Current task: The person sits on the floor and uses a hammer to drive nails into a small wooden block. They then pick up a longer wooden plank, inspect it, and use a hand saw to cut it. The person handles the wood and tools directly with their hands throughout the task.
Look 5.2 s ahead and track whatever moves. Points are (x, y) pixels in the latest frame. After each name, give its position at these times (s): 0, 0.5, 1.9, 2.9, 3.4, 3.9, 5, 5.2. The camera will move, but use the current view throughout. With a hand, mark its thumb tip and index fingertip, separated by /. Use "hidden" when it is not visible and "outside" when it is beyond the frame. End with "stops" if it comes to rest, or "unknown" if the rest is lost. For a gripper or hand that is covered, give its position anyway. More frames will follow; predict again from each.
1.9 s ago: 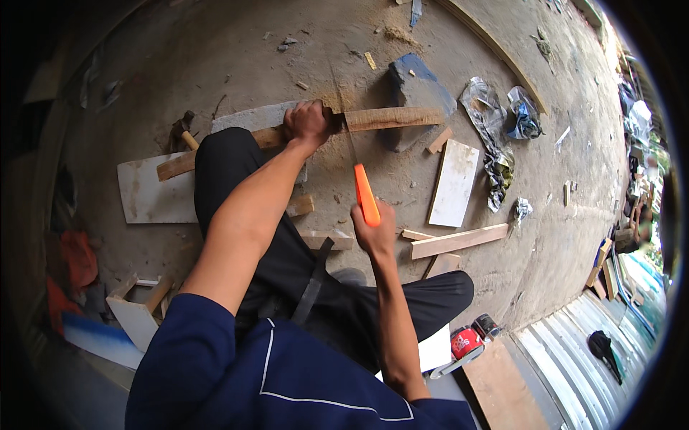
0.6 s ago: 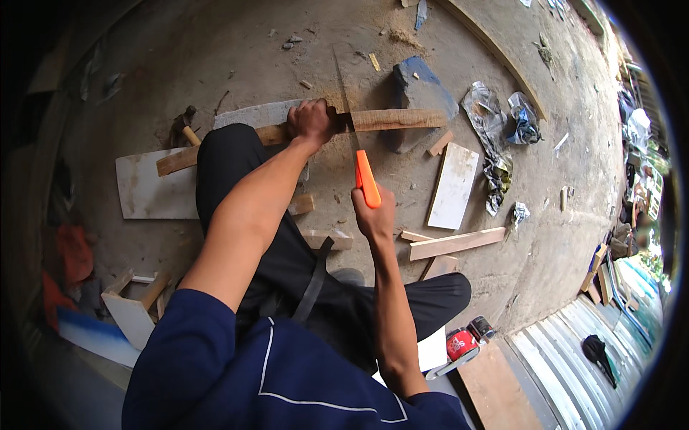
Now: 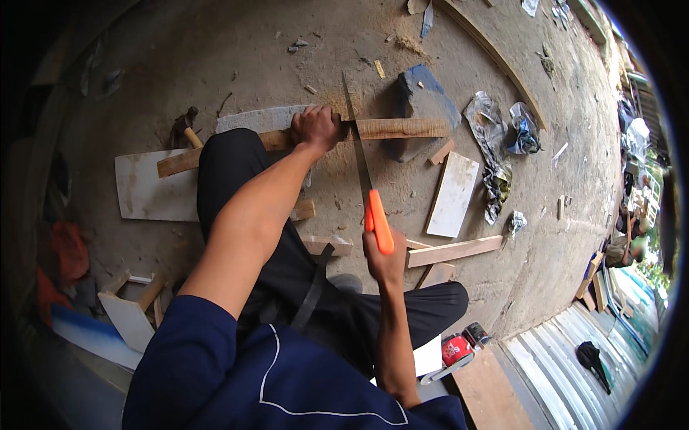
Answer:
hand saw with orange handle: (370, 185) (368, 210) (368, 215) (364, 160) (366, 153) (366, 147) (376, 217) (368, 167)
right hand: (367, 233)/(372, 239) (363, 250)/(368, 254) (361, 255)/(365, 256) (363, 214)/(367, 220) (363, 201)/(368, 208) (363, 202)/(368, 209) (369, 254)/(376, 259) (365, 219)/(372, 225)

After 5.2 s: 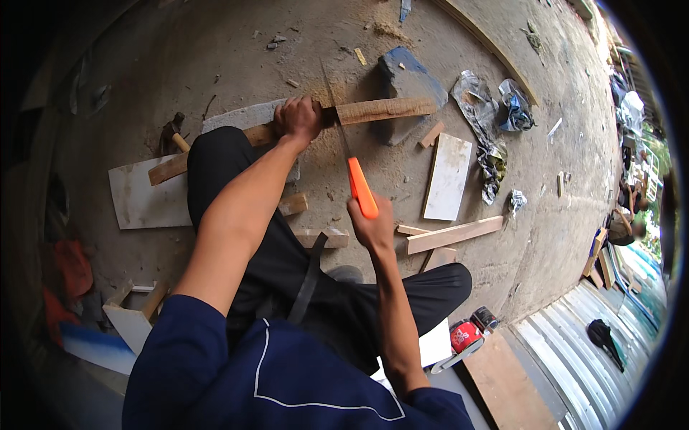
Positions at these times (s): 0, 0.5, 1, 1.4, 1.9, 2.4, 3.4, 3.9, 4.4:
hand saw with orange handle: (350, 154) (350, 163) (343, 148) (354, 187) (352, 167) (352, 161) (347, 154) (354, 156) (357, 190)
right hand: (352, 207)/(360, 212) (354, 213)/(360, 219) (346, 202)/(353, 207) (357, 237)/(361, 241) (354, 215)/(361, 221) (353, 216)/(358, 220) (347, 206)/(353, 211) (353, 207)/(359, 212) (356, 229)/(360, 232)

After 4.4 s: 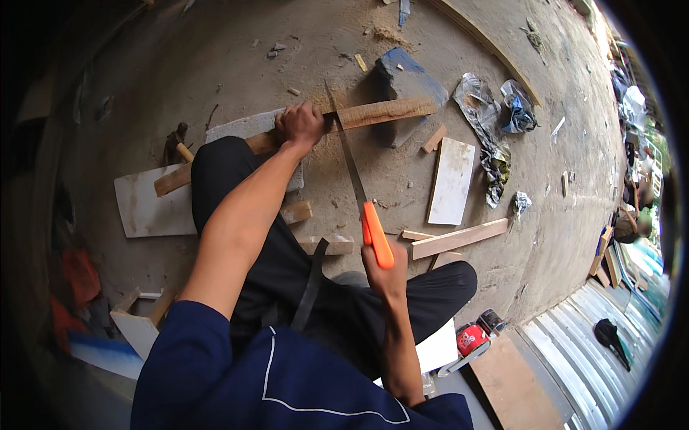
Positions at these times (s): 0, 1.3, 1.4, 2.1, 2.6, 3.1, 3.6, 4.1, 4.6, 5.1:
hand saw with orange handle: (364, 198) (361, 180) (368, 195) (353, 132) (350, 132) (355, 150) (354, 161) (366, 204) (368, 219) (369, 209)
right hand: (362, 237)/(366, 239) (366, 228)/(370, 233) (370, 244)/(373, 248) (357, 184)/(364, 190) (354, 177)/(361, 185) (359, 195)/(364, 201) (356, 208)/(361, 213) (366, 250)/(370, 251) (365, 257)/(369, 259) (370, 258)/(374, 261)

